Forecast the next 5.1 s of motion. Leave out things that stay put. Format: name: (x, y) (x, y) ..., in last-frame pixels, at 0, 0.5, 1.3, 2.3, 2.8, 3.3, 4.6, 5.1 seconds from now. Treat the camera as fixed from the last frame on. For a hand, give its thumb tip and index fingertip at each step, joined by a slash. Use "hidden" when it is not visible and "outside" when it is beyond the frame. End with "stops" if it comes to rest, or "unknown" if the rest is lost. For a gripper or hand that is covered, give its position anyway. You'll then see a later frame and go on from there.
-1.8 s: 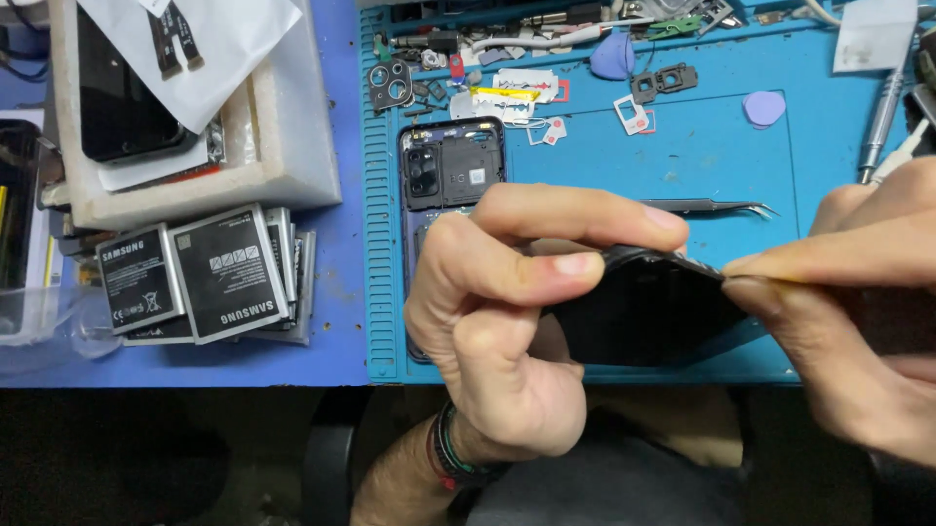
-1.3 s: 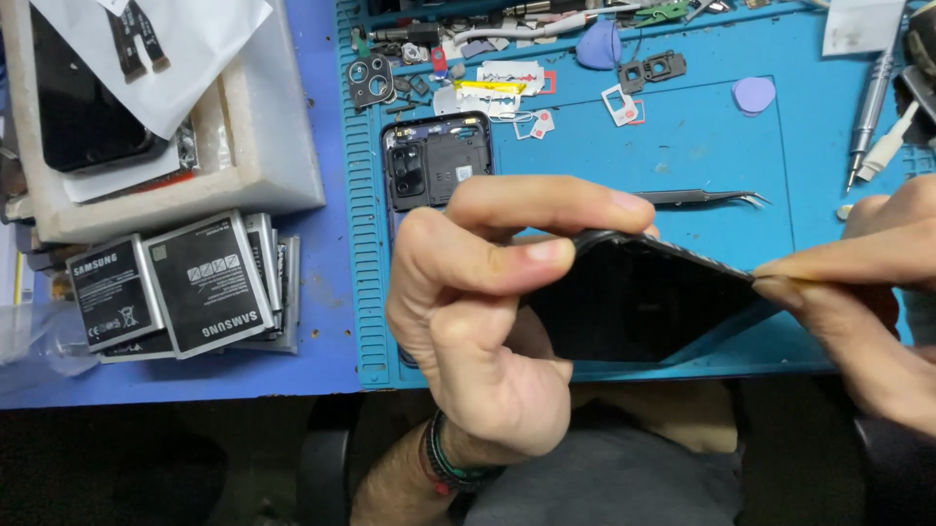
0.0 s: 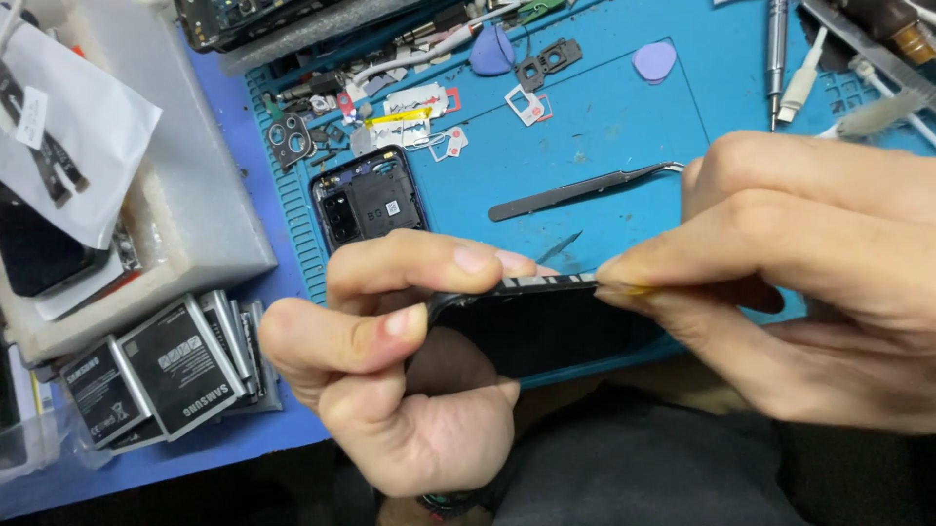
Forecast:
black phone with cracked screen: (534, 333) (560, 324) (553, 321) (549, 318) (553, 313) (544, 315) (553, 306) (544, 310)
thin razor blade with yellow tape: (626, 289) (753, 285) (729, 283) (720, 288) (749, 281) (695, 278) (685, 255) (656, 253)
left hand: (375, 348)/(403, 343) (381, 327)/(406, 322) (387, 328)/(403, 325) (384, 315)/(395, 310) (385, 319)/(395, 315) (395, 322)/(406, 314) (389, 311)/(402, 308) (389, 309)/(402, 306)
right hand: (709, 284)/(686, 257) (750, 292)/(723, 264) (732, 293)/(693, 262) (704, 280)/(696, 257) (730, 287)/(707, 258) (705, 289)/(693, 258) (675, 252)/(668, 232) (639, 232)/(653, 232)

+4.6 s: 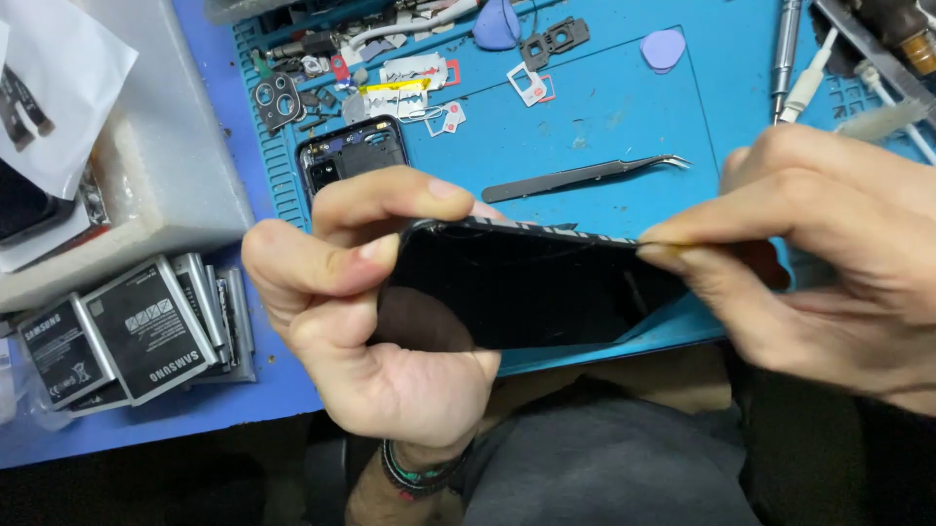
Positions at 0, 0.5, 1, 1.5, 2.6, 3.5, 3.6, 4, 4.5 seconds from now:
black phone with cracked screen: (524, 288) (515, 291) (503, 299) (522, 291) (509, 303) (507, 302) (508, 306) (497, 311) (505, 309)
thin razor blade with yellow tape: (661, 248) (632, 244) (661, 254) (686, 262) (653, 258) (682, 266) (685, 268) (644, 261) (656, 261)
left hand: (356, 282)/(369, 280) (357, 280)/(370, 278) (379, 288)/(397, 286) (354, 296)/(382, 285) (350, 300)/(367, 297) (365, 296)/(371, 296) (356, 302)/(384, 298) (358, 305)/(373, 303) (353, 309)/(379, 299)
right hand: (652, 245)/(646, 225) (617, 222)/(631, 223) unknown

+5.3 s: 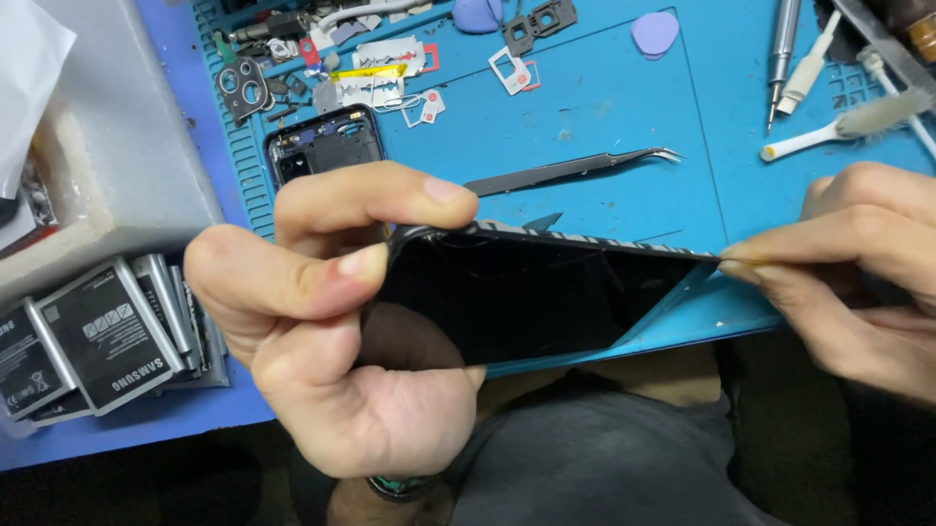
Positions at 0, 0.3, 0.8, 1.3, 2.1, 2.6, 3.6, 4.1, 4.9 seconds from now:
black phone with cracked screen: (526, 298) (524, 287) (496, 278) (494, 281) (487, 293) (494, 297) (502, 300) (513, 332) (491, 317)
thin razor blade with yellow tape: (734, 262) (750, 254) (691, 222) (684, 242) (694, 261) (700, 260) (656, 244) (644, 244) (620, 245)
left hand: (352, 291)/(339, 293) (327, 287)/(337, 260) (254, 314)/(308, 221) (290, 310)/(334, 259) (321, 325)/(359, 311) (333, 332)/(368, 317) (316, 348)/(352, 315) (313, 346)/(364, 322) (311, 352)/(359, 322)
right hand: (742, 275)/(719, 241) (750, 267)/(734, 240) (693, 218)/(681, 203) (688, 241)/(676, 220) (719, 285)/(690, 229) (710, 276)/(696, 234) (659, 227)/(660, 219) (653, 243)/(651, 243) (619, 215)/(625, 228)

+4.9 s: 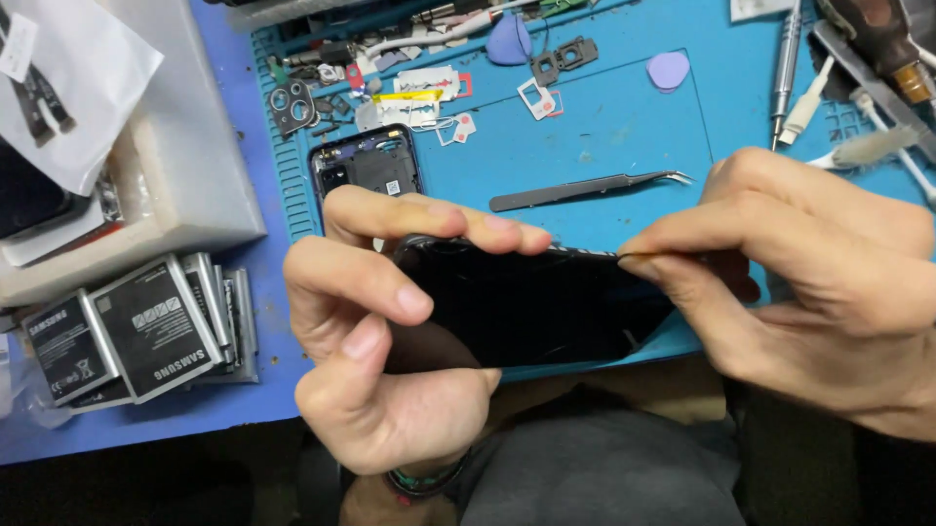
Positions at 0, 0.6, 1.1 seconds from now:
thin razor blade with yellow tape: (630, 256) (676, 268) (653, 262)
right hand: (629, 229)/(634, 240) (682, 264)/(677, 248) (652, 248)/(654, 236)

